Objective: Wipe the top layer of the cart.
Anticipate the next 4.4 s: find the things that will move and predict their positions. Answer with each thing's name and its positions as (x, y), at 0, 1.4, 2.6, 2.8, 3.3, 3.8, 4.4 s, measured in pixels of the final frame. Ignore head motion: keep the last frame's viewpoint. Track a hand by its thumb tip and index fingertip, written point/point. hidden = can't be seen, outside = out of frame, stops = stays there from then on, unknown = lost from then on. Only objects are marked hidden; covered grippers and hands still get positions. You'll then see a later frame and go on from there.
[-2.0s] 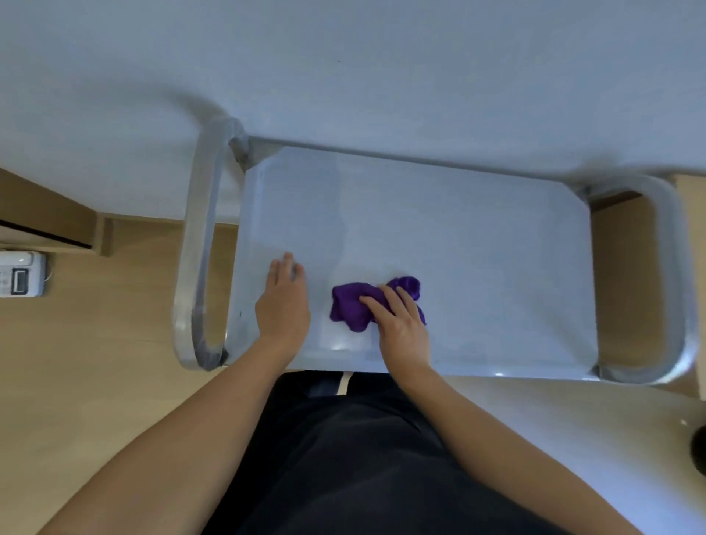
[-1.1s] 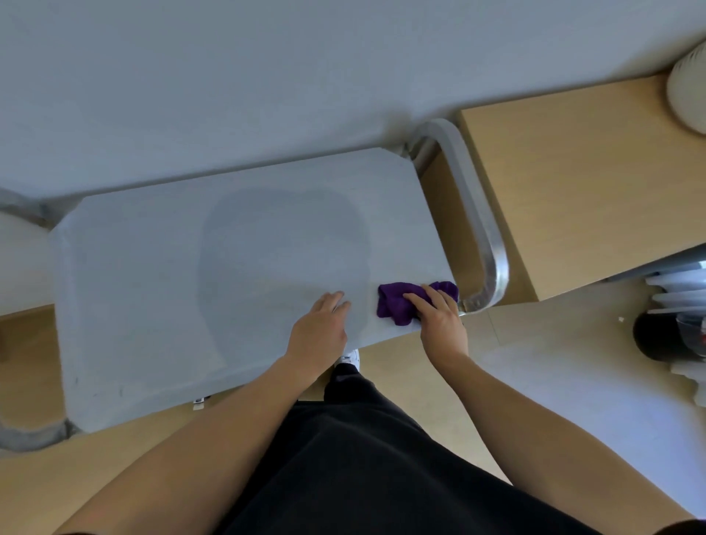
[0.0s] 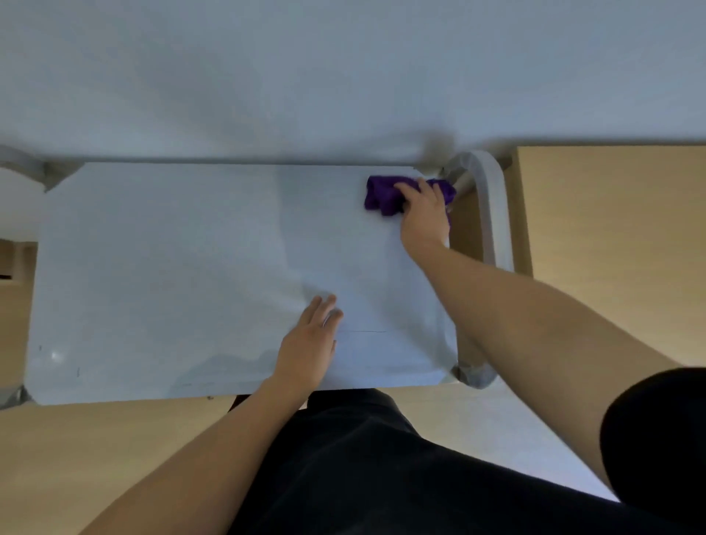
purple cloth: (406, 194) (239, 352) (90, 196) (128, 258) (183, 347) (170, 187) (266, 358)
left hand: (329, 341)/(337, 316) (135, 373)/(159, 346) (70, 384)/(82, 346) (77, 385)/(88, 349) (117, 356)/(132, 328) (119, 358)/(129, 325) (188, 351)/(206, 329)
right hand: (416, 207)/(400, 185) (235, 369)/(229, 346) (93, 207)/(81, 191) (130, 274)/(122, 259) (183, 365)/(171, 339) (173, 196)/(157, 181) (264, 379)/(257, 353)

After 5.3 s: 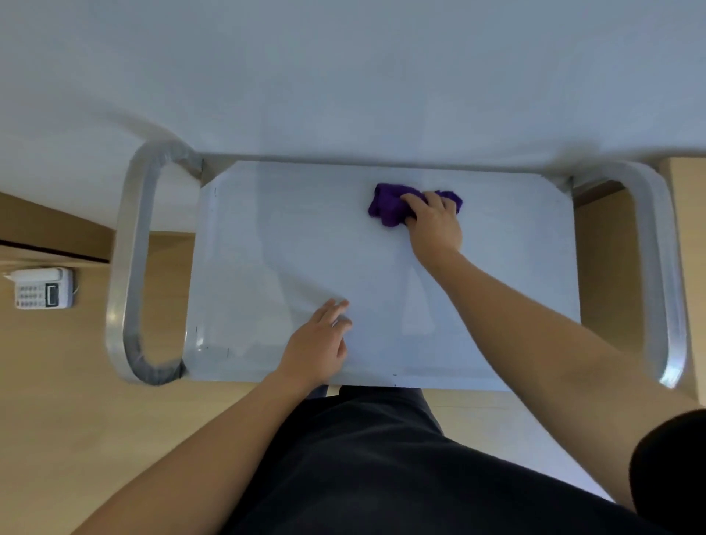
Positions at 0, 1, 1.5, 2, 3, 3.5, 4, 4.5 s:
purple cloth: (413, 204) (346, 341) (329, 333) (321, 362) (315, 339) (320, 309) stops
left hand: (339, 335)/(349, 322) (322, 343)/(313, 337) (317, 328)/(309, 313) (294, 341)/(320, 337) (285, 325)/(290, 317) (281, 364)/(290, 342) (293, 320)/(295, 296) (297, 331)/(295, 305)
right hand: (413, 217)/(408, 199) (364, 361)/(366, 337) (352, 331)/(355, 320) (332, 341)/(314, 310) (333, 335)/(341, 322) (332, 359)/(349, 342) (351, 311)/(351, 296) (363, 316)/(360, 295)

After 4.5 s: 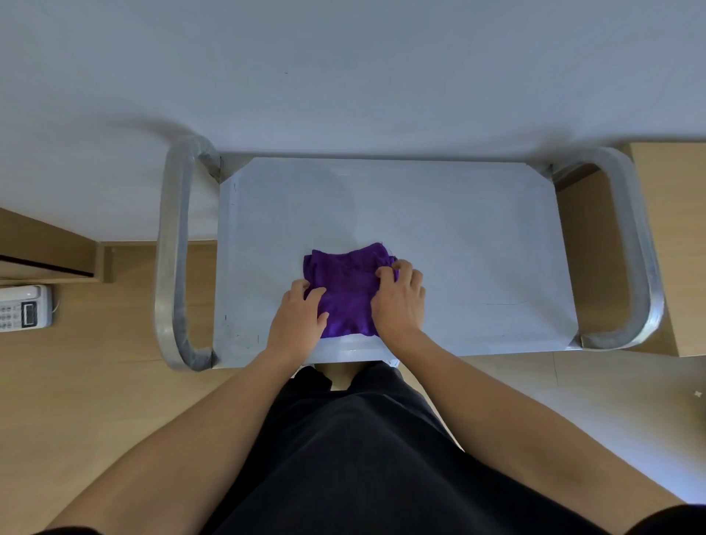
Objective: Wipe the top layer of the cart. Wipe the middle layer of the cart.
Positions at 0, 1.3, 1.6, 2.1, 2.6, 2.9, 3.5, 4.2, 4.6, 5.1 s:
purple cloth: (350, 289) (359, 451) (379, 524) (334, 441) (289, 330) (282, 326) (267, 322) (273, 321) (278, 298) (273, 330)
left hand: (326, 311)/(321, 288) (306, 423)/(313, 414) (322, 501)/(326, 490) (275, 441)/(282, 427) (267, 356)/(269, 346) (264, 358)/(268, 344) (266, 356)/(270, 346) (264, 356)/(274, 345) (267, 353)/(272, 347) (268, 349)/(270, 349)
right hand: (387, 292)/(382, 274) (354, 439)/(363, 430) (367, 511)/(376, 497) (329, 434)/(334, 423) (295, 338)/(290, 327) (281, 331)/(286, 318) (268, 330)/(261, 312) (271, 328)/(264, 312) (279, 305)/(276, 290) (272, 337)/(264, 323)

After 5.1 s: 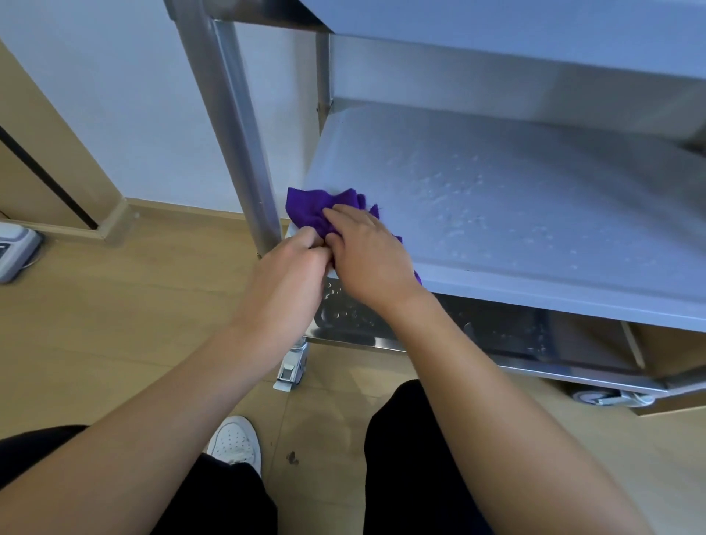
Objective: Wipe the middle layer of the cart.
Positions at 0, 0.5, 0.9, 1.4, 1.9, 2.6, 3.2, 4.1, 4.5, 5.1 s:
purple cloth: (341, 221) (472, 211) (372, 216) (377, 204) (344, 199) (350, 153) (353, 117) (380, 153) (389, 117) (391, 202)
left hand: (320, 264)/(324, 266) (345, 253)/(344, 257) (336, 265)/(335, 270) (311, 273)/(329, 263) (332, 259)/(331, 263) (347, 233)/(344, 233) (348, 235)/(349, 209) (329, 266)/(329, 242) (346, 239)/(346, 204) (344, 233)/(342, 228)
right hand: (335, 229)/(325, 207) (468, 220)/(471, 198) (358, 226)/(355, 198) (382, 217)/(369, 194) (350, 205)/(340, 190) (359, 157)/(352, 150) (356, 120)/(349, 121) (384, 158)/(380, 152) (389, 121)/(385, 124) (394, 211)/(393, 192)

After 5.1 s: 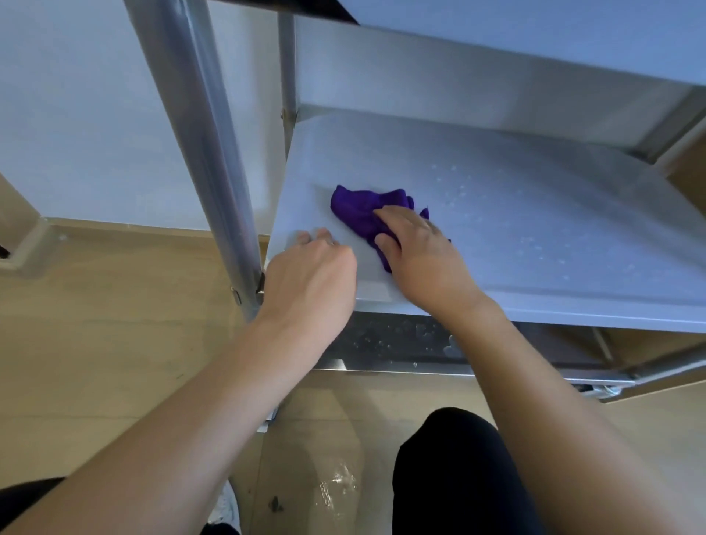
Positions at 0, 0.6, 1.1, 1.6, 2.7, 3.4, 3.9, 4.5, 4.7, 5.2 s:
purple cloth: (377, 220) (484, 226) (617, 243) (565, 250) (608, 253) (639, 242) (471, 209) (561, 202) (499, 200) (495, 187)
left hand: (331, 259)/(327, 252) (460, 280)/(452, 287) (522, 305)/(521, 317) (514, 313)/(518, 313) (552, 301)/(558, 302) (549, 303)/(559, 303) (445, 266)/(441, 267) (437, 268)/(427, 275) (434, 264)/(416, 275) (482, 262)/(481, 256)
right hand: (383, 230)/(378, 208) (490, 235)/(487, 214) (626, 253)/(622, 236) (568, 261)/(565, 235) (616, 262)/(611, 237) (634, 246)/(630, 226) (461, 217)/(453, 192) (564, 213)/(559, 192) (491, 209)/(484, 187) (500, 195)/(493, 180)

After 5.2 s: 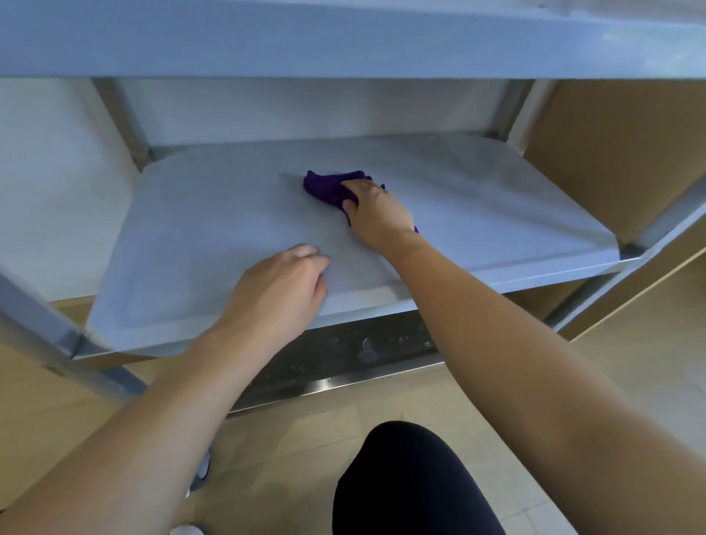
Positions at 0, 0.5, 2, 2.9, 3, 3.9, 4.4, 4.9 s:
purple cloth: (346, 191) (516, 191) (367, 174) (342, 177) (354, 182) (336, 168) (325, 167) (221, 161)
left hand: (318, 268)/(326, 261) (391, 259)/(392, 260) (395, 260)/(400, 249) (395, 259)/(398, 246) (394, 259)/(397, 247) (265, 281)/(275, 268) (260, 283)/(269, 270) (255, 281)/(268, 270)
right hand: (350, 198)/(345, 185) (521, 195)/(515, 180) (378, 181)/(369, 164) (359, 183)/(344, 169) (369, 189)/(356, 173) (335, 178)/(329, 163) (333, 173)/(326, 158) (233, 171)/(220, 159)

